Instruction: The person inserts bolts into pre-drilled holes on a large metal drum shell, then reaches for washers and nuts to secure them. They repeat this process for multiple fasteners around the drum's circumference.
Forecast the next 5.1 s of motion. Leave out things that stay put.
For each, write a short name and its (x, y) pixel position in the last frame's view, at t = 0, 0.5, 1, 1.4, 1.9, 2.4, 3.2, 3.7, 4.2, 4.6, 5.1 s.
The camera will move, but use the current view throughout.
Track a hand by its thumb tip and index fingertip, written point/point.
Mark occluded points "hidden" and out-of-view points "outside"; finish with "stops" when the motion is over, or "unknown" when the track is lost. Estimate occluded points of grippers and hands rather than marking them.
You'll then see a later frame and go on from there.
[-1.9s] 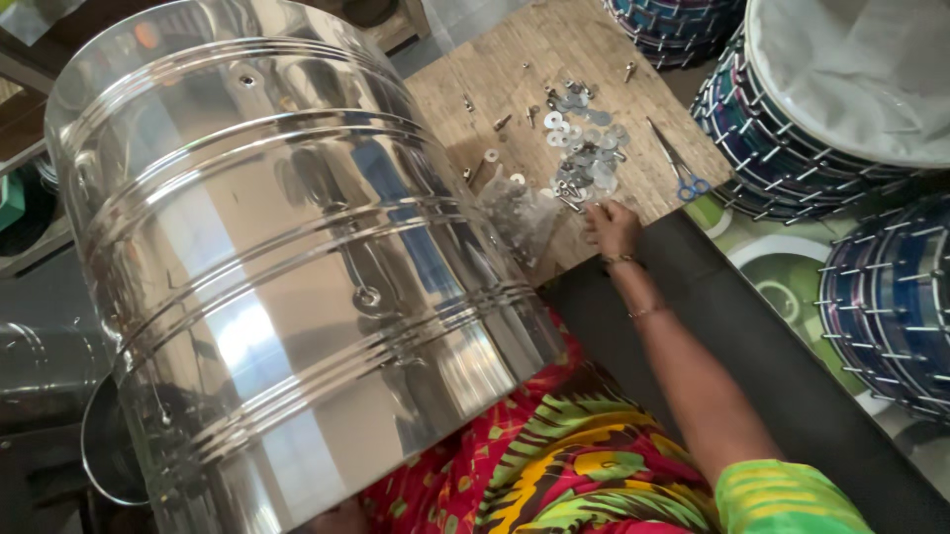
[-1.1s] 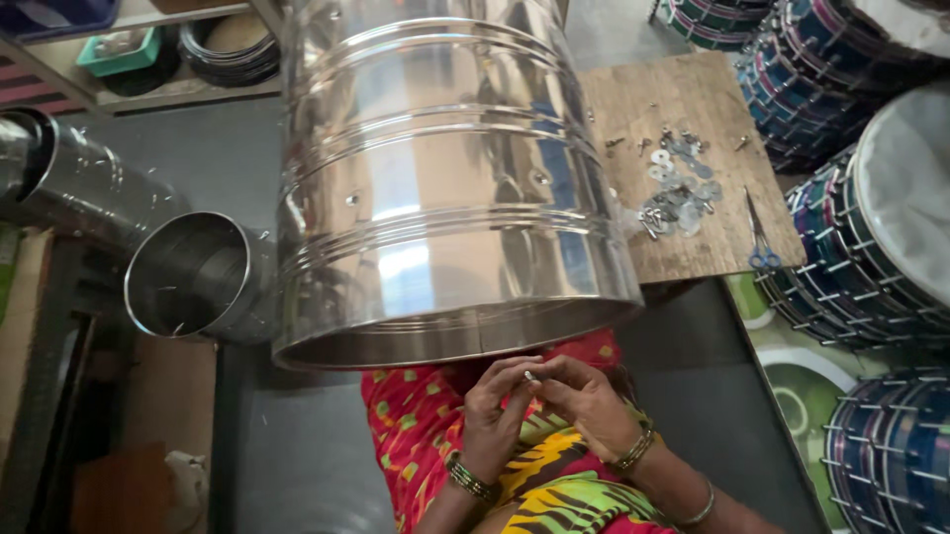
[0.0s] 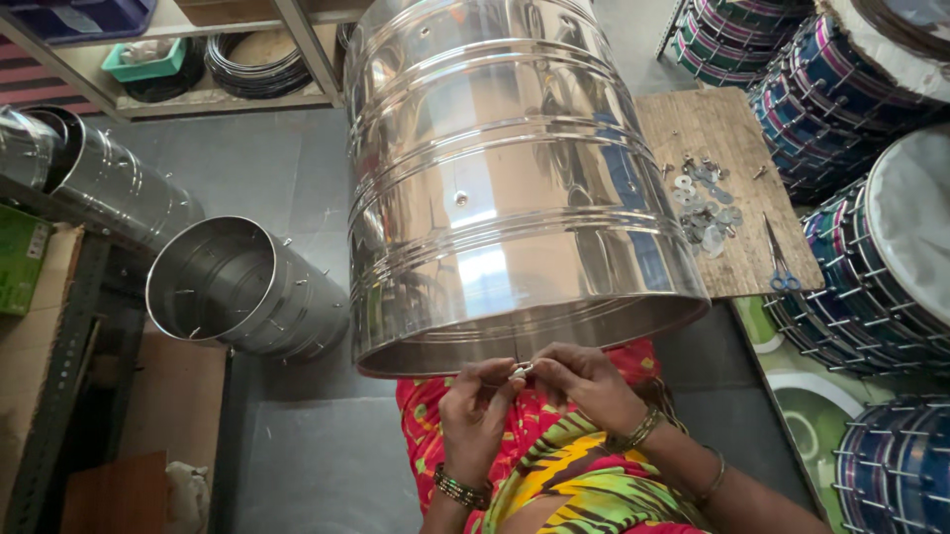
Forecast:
chrome lug bolt: (518, 372) (527, 364) (494, 184) (499, 191) (509, 191) (509, 197) stops
small metal nut: (528, 366) (548, 359) (518, 179) (514, 191) (525, 189) (527, 194) (532, 192) (537, 185) (535, 190) (534, 193) (541, 190)
left hand: (514, 382)/(506, 363) (524, 373)/(510, 358) (490, 192)/(483, 169) (495, 202)/(489, 187) (503, 206)/(504, 172) (510, 205)/(497, 196) (515, 211)/(495, 199) stops
right hand: (538, 367)/(528, 370) (563, 369)/(554, 346) (526, 169)/(511, 168) (528, 191)/(520, 190) (536, 195)/(525, 175) (543, 198)/(529, 172) (539, 196)/(535, 187) (546, 202)/(531, 170) (543, 203)/(530, 180) stops

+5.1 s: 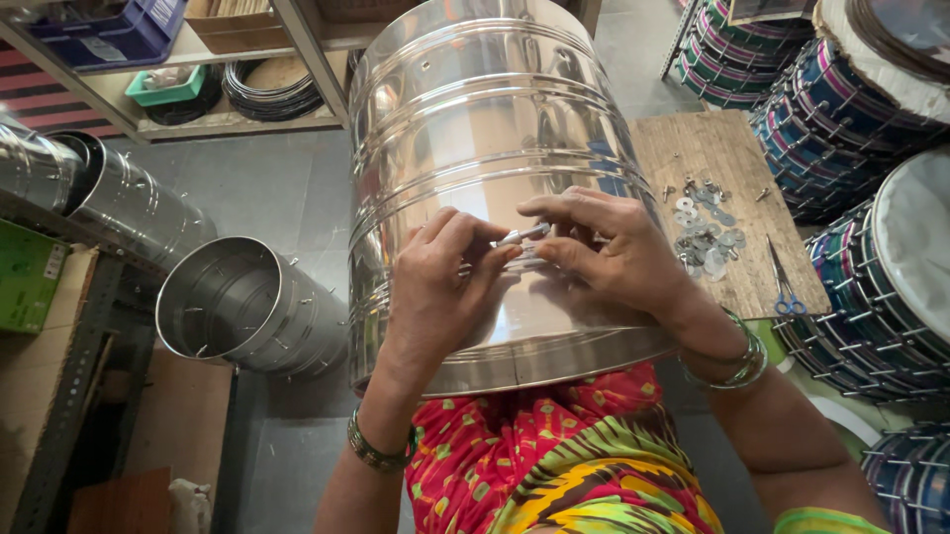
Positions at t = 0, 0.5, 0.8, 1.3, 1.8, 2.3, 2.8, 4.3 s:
chrome lug bolt: (514, 236) (511, 238) (509, 237) (511, 237) (511, 240) (516, 235) (503, 230) (377, 326)
small metal nut: (540, 228) (540, 229) (535, 230) (538, 228) (536, 235) (591, 179) hidden hidden
left hand: (517, 255)/(497, 241) (515, 260)/(495, 241) (515, 261)/(493, 243) (514, 261)/(493, 241) (514, 264)/(494, 243) (510, 250)/(495, 235) (497, 236)/(487, 224) (356, 309)/(356, 295)
right hand: (546, 248)/(535, 217) (544, 249)/(530, 221) (545, 239)/(531, 219) (544, 240)/(533, 218) (544, 236)/(528, 220) (612, 183)/(606, 172) (794, 256)/(791, 255) (683, 241)/(677, 239)

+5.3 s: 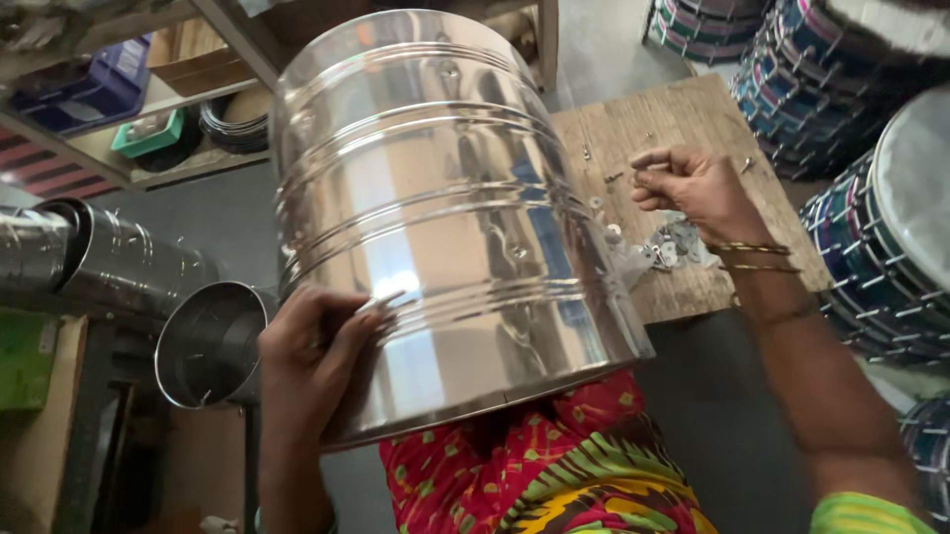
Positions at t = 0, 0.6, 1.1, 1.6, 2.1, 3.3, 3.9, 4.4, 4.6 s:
chrome lug bolt: (380, 303) (362, 325) (351, 318) (344, 319) (349, 339) (353, 323) (352, 316) (349, 310) (327, 310)
small metal washer: (637, 174) (400, 291) (395, 282) (406, 280) (485, 317) (386, 294) (361, 318) hidden hidden
left hand: (372, 314)/(363, 304) (358, 343)/(347, 329) (349, 335)/(339, 328) (340, 336)/(332, 328) (350, 360)/(333, 343) (361, 342)/(343, 343) (359, 339)/(346, 341) (345, 329)/(330, 327) (330, 329)/(314, 325)
right hand: (644, 177)/(636, 168) (411, 299)/(404, 282) (407, 289)/(399, 268) (418, 279)/(411, 272) (481, 312)/(484, 307) (404, 300)/(384, 278) (402, 316)/(358, 308) (561, 226)/(556, 198) (753, 238)/(751, 227)

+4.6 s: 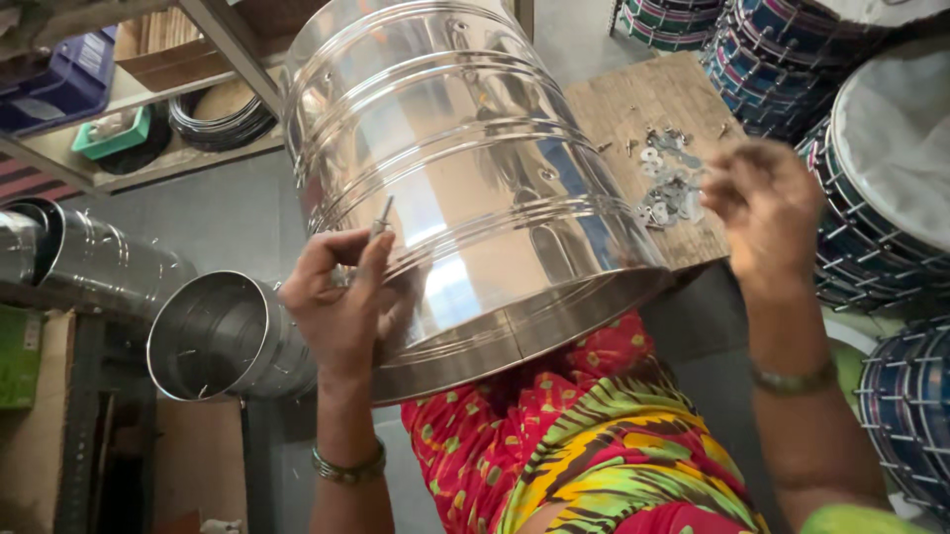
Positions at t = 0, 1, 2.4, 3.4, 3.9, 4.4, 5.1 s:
chrome lug bolt: (382, 220) (366, 233) (342, 242) (367, 209) (363, 210) (364, 217) (369, 216)
flat round washer: hidden hidden (675, 213) (673, 219) (605, 351) hidden hidden
left hand: (385, 236)/(368, 235) (354, 228)/(343, 223) (354, 233)/(342, 243) (377, 212)/(371, 209) (378, 213)/(363, 210) (380, 223)/(363, 215) (381, 224)/(365, 215)
right hand: (737, 160)/(735, 150) (741, 226)/(736, 220) (670, 214)/(670, 221) (668, 225)/(679, 225) (615, 351)/(606, 344) (467, 316)/(464, 308) (458, 249)/(453, 220)

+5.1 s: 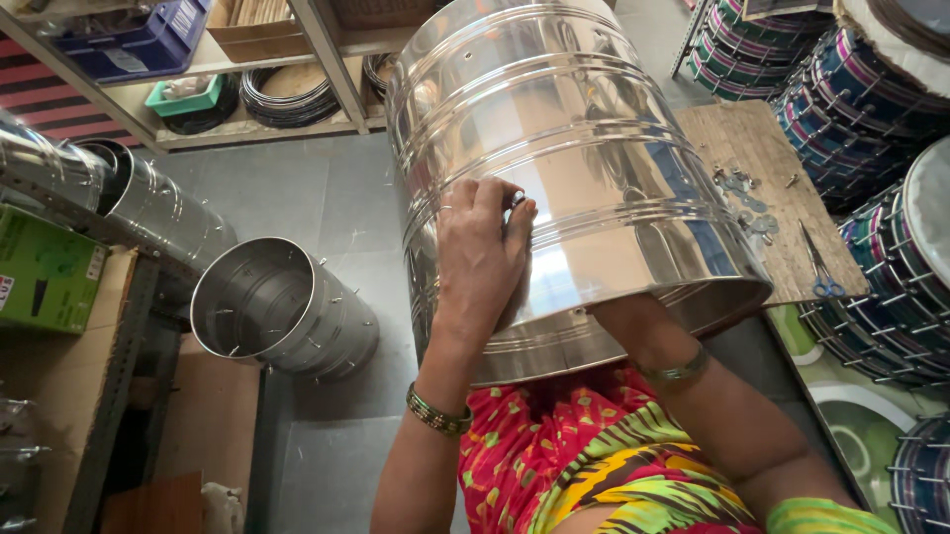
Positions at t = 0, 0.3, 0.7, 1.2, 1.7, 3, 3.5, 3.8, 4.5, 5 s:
left hand: (529, 206)/(513, 196) (534, 206)/(519, 195) (534, 204)/(518, 194) (536, 206)/(519, 198) (538, 205)/(526, 191) (523, 202)/(514, 198) (545, 297)/(529, 275) (552, 337)/(546, 326) (514, 270)/(511, 258) unknown
right hand: (562, 247)/(559, 219) (556, 240)/(551, 221) (561, 256)/(560, 229) (548, 245)/(548, 219) (555, 240)/(551, 218) (553, 257)/(548, 239) (563, 249)/(556, 230) (588, 240)/(577, 224) (584, 241)/(578, 219) (577, 247)/(573, 222)

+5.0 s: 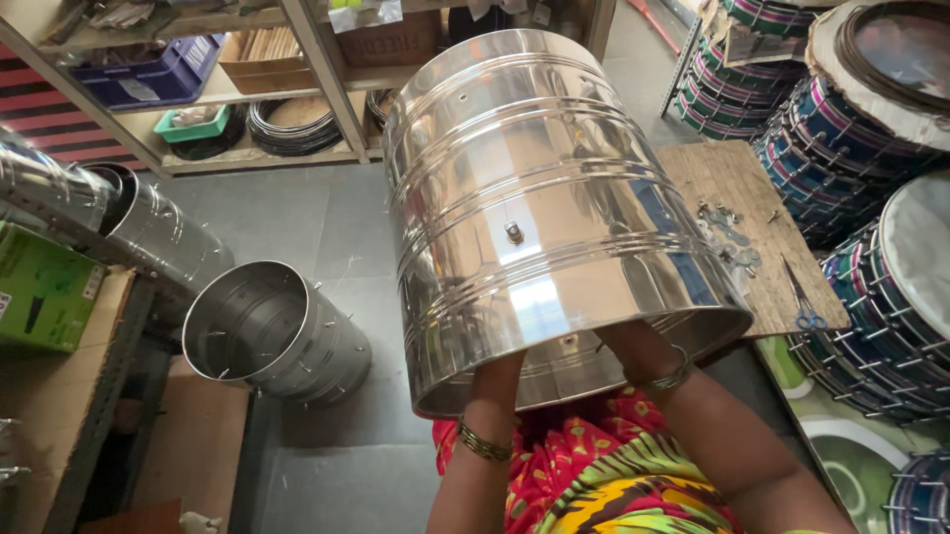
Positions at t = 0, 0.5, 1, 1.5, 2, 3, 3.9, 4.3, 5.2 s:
chrome lug bolt: (514, 233) (516, 235) (506, 240) (516, 235) (520, 233) (521, 232) (516, 234) (532, 222) (532, 223)
right hand: (573, 274)/(569, 250) (575, 282)/(569, 267) (547, 340)/(540, 333) (561, 296)/(557, 280) (585, 286)/(572, 257) (555, 288)/(558, 254) (557, 274)/(554, 242) (564, 277)/(551, 252) (569, 281)/(546, 268)

